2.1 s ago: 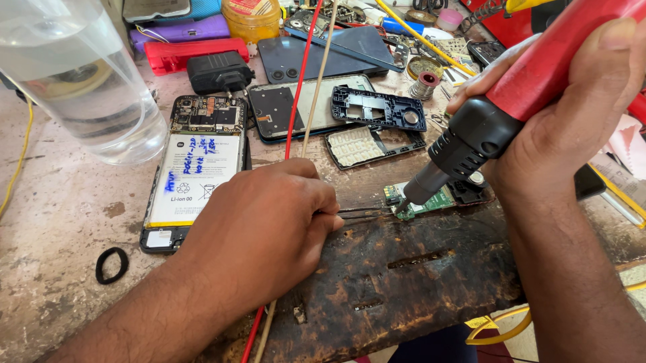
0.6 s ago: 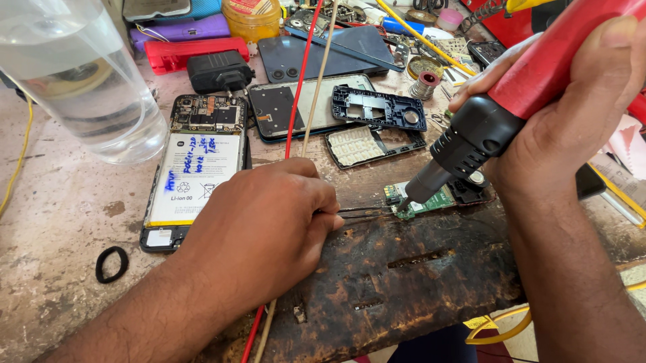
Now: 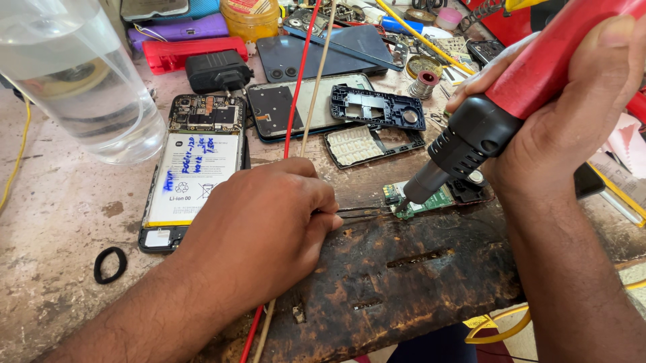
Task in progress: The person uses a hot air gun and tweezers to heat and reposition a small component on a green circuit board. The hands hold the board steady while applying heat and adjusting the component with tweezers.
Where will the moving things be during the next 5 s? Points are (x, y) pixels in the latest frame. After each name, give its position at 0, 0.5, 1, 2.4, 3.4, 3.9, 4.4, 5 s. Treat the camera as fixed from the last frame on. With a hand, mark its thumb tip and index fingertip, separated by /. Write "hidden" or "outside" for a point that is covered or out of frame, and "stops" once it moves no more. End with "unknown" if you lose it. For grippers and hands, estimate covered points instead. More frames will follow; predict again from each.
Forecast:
metal tweezers: (353, 213) (352, 213) (352, 213) (353, 213) (354, 213) (350, 210) (347, 199) (344, 209)
left hand: (332, 225)/(323, 226) (331, 224)/(322, 226) (332, 225)/(323, 227) (333, 225)/(322, 228) (333, 225)/(322, 226) (330, 222)/(318, 220) (326, 212)/(310, 195) (339, 211)/(312, 205)
right hand: (599, 81)/(521, 70) (600, 79)/(519, 75) (602, 78)/(517, 81) (599, 79)/(522, 75) (602, 78)/(526, 72) (608, 79)/(517, 87) (597, 79)/(528, 69) (591, 79)/(531, 62)

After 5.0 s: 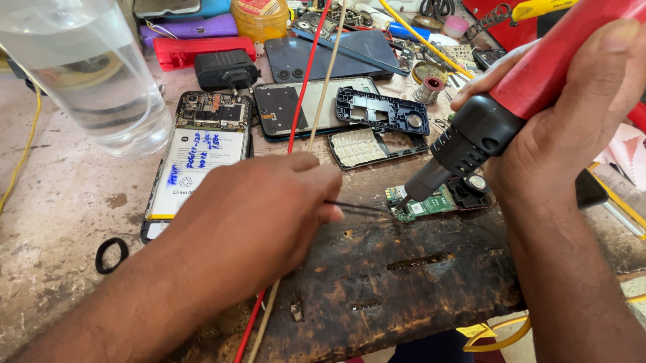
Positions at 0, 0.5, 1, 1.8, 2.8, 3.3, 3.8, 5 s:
metal tweezers: (348, 207) (346, 197) (348, 193) (349, 199) (338, 204) (342, 212) (346, 213) (346, 216)
left hand: (343, 208)/(316, 202) (333, 207)/(309, 200) (331, 207)/(328, 191) (331, 204)/(327, 196) (328, 215)/(320, 208) (327, 223)/(319, 216) (329, 225)/(319, 218) (331, 229)/(320, 224)
right hand: (604, 82)/(542, 65) (607, 81)/(542, 63) (615, 87)/(548, 68) (609, 91)/(541, 72) (612, 87)/(541, 71) (599, 89)/(531, 70) (596, 88)/(533, 70) (591, 88)/(528, 72)

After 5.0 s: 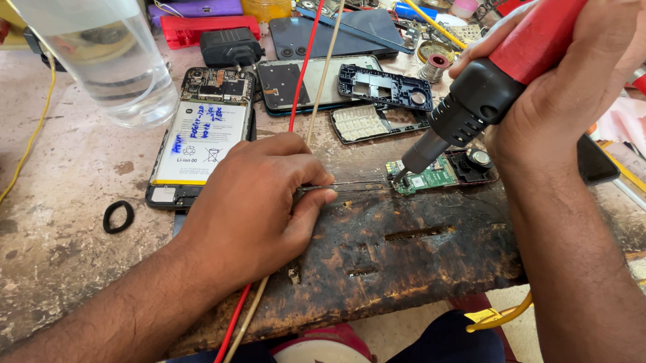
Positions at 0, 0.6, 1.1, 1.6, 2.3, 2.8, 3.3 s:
right hand: (601, 45)/(537, 35) (600, 51)/(522, 41) (602, 52)/(525, 37) (598, 50)/(528, 37) (607, 33)/(548, 28) (625, 40)/(567, 17) (633, 41)/outside

